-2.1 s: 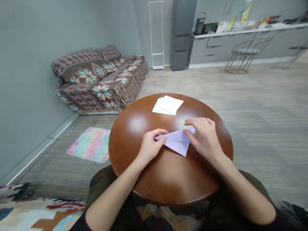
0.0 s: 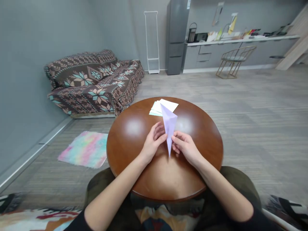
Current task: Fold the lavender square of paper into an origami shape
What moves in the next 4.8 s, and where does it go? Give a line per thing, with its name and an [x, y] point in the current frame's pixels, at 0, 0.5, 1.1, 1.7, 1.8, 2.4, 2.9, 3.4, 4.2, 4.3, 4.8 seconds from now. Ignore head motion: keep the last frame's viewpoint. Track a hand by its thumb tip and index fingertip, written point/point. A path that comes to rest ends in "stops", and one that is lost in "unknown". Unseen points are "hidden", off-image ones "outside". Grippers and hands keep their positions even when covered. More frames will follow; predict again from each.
lavender square of paper: [169, 126] [167, 134] [168, 135] [171, 140] [171, 141] [168, 142] [176, 138] [176, 137] [176, 164] [174, 156] [176, 147]
left hand: [167, 135]/[163, 124] [164, 134]/[156, 122] [162, 132]/[158, 126] [163, 134]/[162, 131] [163, 135]/[162, 134] [161, 133]/[161, 129] [166, 138]/[164, 127] [166, 136]/[165, 135] [175, 152]/[176, 141] [173, 148]/[173, 138] [164, 143]/[169, 136]
right hand: [171, 136]/[173, 142] [174, 139]/[179, 145] [180, 133]/[178, 133] [181, 134]/[179, 135] [182, 133]/[181, 136] [180, 139]/[184, 136] [187, 134]/[185, 130] [188, 133]/[188, 134] [178, 143]/[177, 131] [178, 142]/[177, 130] [184, 138]/[185, 134]

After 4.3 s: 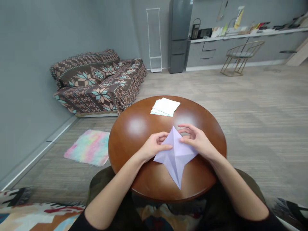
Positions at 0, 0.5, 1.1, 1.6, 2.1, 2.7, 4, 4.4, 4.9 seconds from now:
lavender square of paper: [175, 156] [177, 146] [178, 150] [175, 157] [175, 157] [176, 157] [185, 154] [185, 154] [185, 151]
left hand: [174, 148]/[174, 138] [165, 143]/[171, 135] [174, 152]/[174, 137] [172, 153]/[172, 136] [175, 152]/[174, 137] [176, 147]/[174, 136] [165, 135]/[164, 128] [164, 134]/[165, 133] [165, 134]/[163, 132]
right hand: [179, 141]/[178, 129] [186, 138]/[187, 133] [184, 145]/[178, 139] [184, 156]/[173, 145] [185, 156]/[173, 146] [183, 157]/[173, 148] [193, 138]/[189, 144] [193, 138]/[190, 142] [194, 137]/[190, 139]

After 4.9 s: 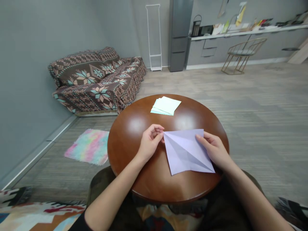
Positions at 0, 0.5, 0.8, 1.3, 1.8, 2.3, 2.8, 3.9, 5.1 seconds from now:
lavender square of paper: [187, 151] [188, 149] [187, 151] [184, 150] [177, 137] [182, 134] [179, 143] [177, 145] [168, 131]
left hand: [165, 134]/[164, 131] [169, 139]/[169, 125] [171, 139]/[172, 128] [171, 137]/[166, 130] [162, 129]/[153, 126] [164, 130]/[162, 128] [155, 125]/[154, 126] [158, 123]/[157, 122] [149, 120]/[149, 119]
right hand: [195, 136]/[191, 139] [196, 134]/[191, 135] [193, 136]/[189, 137] [191, 138]/[186, 139] [191, 140]/[195, 126] [200, 136]/[203, 133] [193, 142]/[194, 144] [171, 130]/[170, 134] [173, 128]/[173, 130]

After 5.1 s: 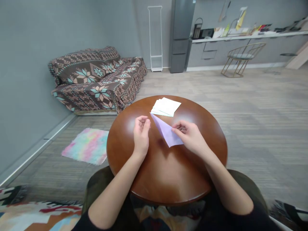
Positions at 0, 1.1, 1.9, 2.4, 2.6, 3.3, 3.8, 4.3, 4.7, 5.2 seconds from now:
lavender square of paper: [168, 133] [171, 130] [162, 137] [160, 151] [162, 152] [170, 144] [170, 145] [174, 163] [176, 167] [177, 156]
left hand: [150, 121]/[149, 120] [167, 134]/[167, 131] [162, 126]/[166, 124] [170, 139]/[175, 144] [169, 135]/[178, 150] [174, 142]/[176, 130] [175, 144]/[176, 129] [174, 137]/[171, 138] [173, 135]/[170, 137] [165, 128]/[165, 132]
right hand: [173, 129]/[173, 132] [179, 125]/[181, 120] [169, 139]/[171, 139] [173, 135]/[170, 125] [170, 140]/[169, 136] [176, 132]/[179, 132] [180, 130]/[180, 133] [172, 139]/[173, 143] [169, 141]/[170, 146] [168, 138]/[171, 144]

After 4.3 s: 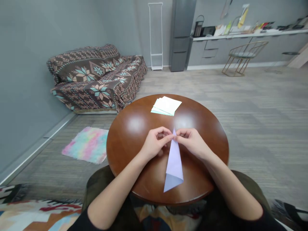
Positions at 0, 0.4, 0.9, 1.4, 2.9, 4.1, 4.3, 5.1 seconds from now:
lavender square of paper: [174, 163] [176, 167] [178, 156] [178, 156] [178, 156] [180, 157] [180, 157] [177, 158]
left hand: [175, 136]/[172, 138] [173, 135]/[171, 136] [166, 127]/[165, 131] [169, 131]/[169, 135] [168, 130]/[169, 131] [169, 131]/[169, 133] [167, 129]/[167, 131] [169, 131]/[167, 136]

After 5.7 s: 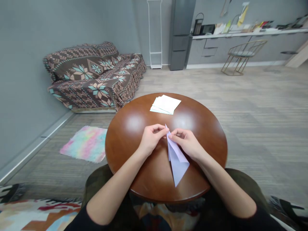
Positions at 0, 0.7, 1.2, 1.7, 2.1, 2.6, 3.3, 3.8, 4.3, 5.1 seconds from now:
lavender square of paper: [177, 157] [180, 162] [180, 163] [180, 154] [179, 153] [179, 153] [179, 154] [179, 156] [178, 154] [177, 153]
left hand: [170, 130]/[168, 133] [170, 131]/[169, 133] [171, 131]/[169, 134] [171, 130]/[169, 134] [171, 131]/[170, 134] [171, 130]/[168, 135] [172, 132]/[169, 135] [158, 122]/[156, 125] [169, 130]/[167, 133] [165, 128]/[162, 132]

